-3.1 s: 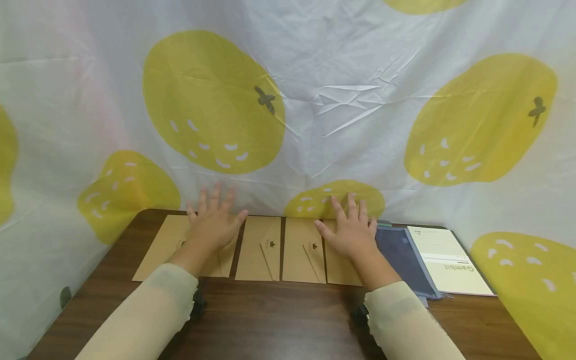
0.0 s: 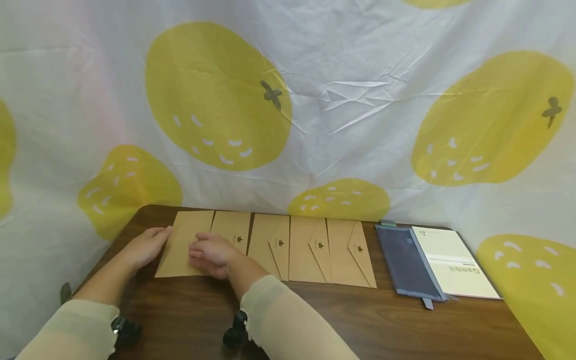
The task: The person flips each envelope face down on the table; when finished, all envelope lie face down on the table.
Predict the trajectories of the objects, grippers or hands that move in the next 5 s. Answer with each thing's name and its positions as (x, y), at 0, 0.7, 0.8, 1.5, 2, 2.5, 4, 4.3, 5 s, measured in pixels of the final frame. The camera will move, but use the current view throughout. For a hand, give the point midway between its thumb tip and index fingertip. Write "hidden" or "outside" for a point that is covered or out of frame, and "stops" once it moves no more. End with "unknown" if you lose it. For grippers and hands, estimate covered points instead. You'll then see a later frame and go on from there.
right hand: (202, 237) (214, 228) (216, 227) (211, 228) (199, 228) (190, 225) (207, 233) (224, 226) (258, 223)

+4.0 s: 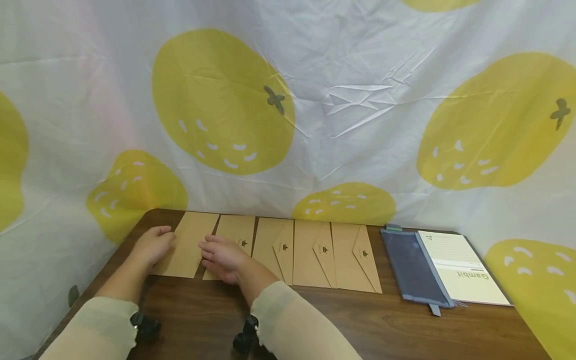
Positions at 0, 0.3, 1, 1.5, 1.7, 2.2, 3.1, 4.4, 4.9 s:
left hand: (182, 226) (200, 221) (226, 227) (227, 230) (229, 231) (237, 235) (243, 224) (219, 229) (224, 230)
right hand: (212, 236) (228, 229) (262, 226) (264, 228) (264, 228) (254, 235) (240, 233) (258, 234) (258, 232)

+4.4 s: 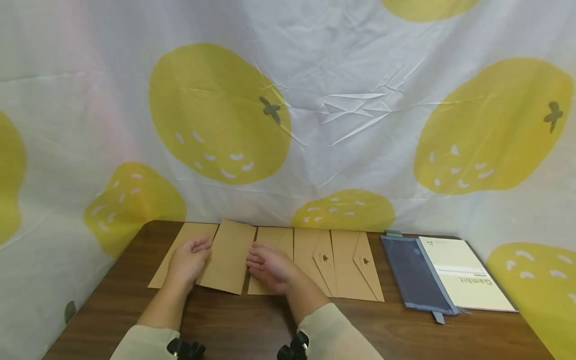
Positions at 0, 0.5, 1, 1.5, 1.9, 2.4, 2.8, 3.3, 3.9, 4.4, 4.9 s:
left hand: (218, 239) (223, 239) (241, 232) (261, 233) (262, 237) (264, 238) (268, 241) (281, 252) (290, 248) (286, 241) (273, 239)
right hand: (257, 243) (257, 241) (293, 225) (308, 232) (302, 237) (300, 238) (301, 240) (295, 243) (289, 239) (284, 240) (287, 245)

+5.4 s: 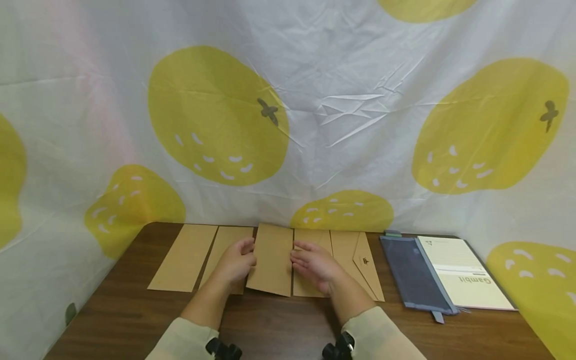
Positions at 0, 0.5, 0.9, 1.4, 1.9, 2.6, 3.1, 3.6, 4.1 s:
left hand: (259, 244) (260, 247) (278, 240) (302, 239) (304, 245) (309, 252) (318, 260) (326, 260) (326, 253)
right hand: (297, 244) (296, 244) (320, 231) (344, 236) (340, 241) (341, 241) (334, 244) (329, 239) (325, 240)

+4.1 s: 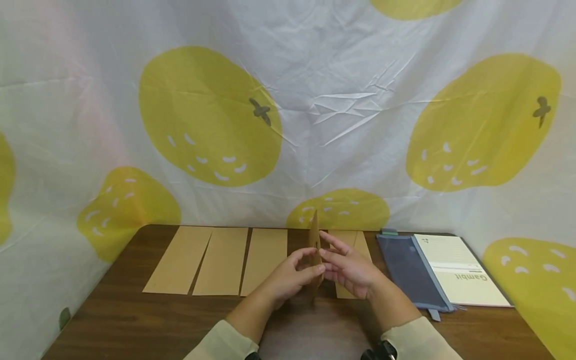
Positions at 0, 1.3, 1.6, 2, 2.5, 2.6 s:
left hand: (322, 253) (298, 247) (301, 249) (314, 252) (339, 250) (339, 249)
right hand: (321, 239) (335, 242) (336, 242) (344, 234) (375, 236) (376, 236)

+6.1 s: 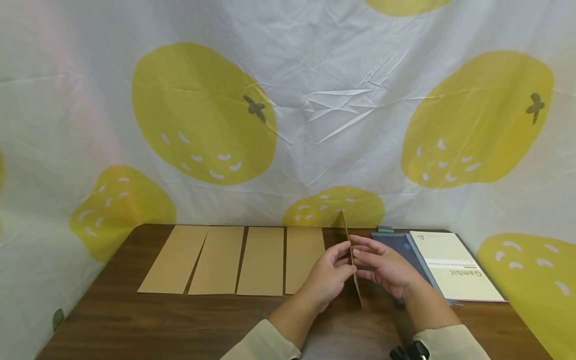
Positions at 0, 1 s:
left hand: (354, 249) (339, 253)

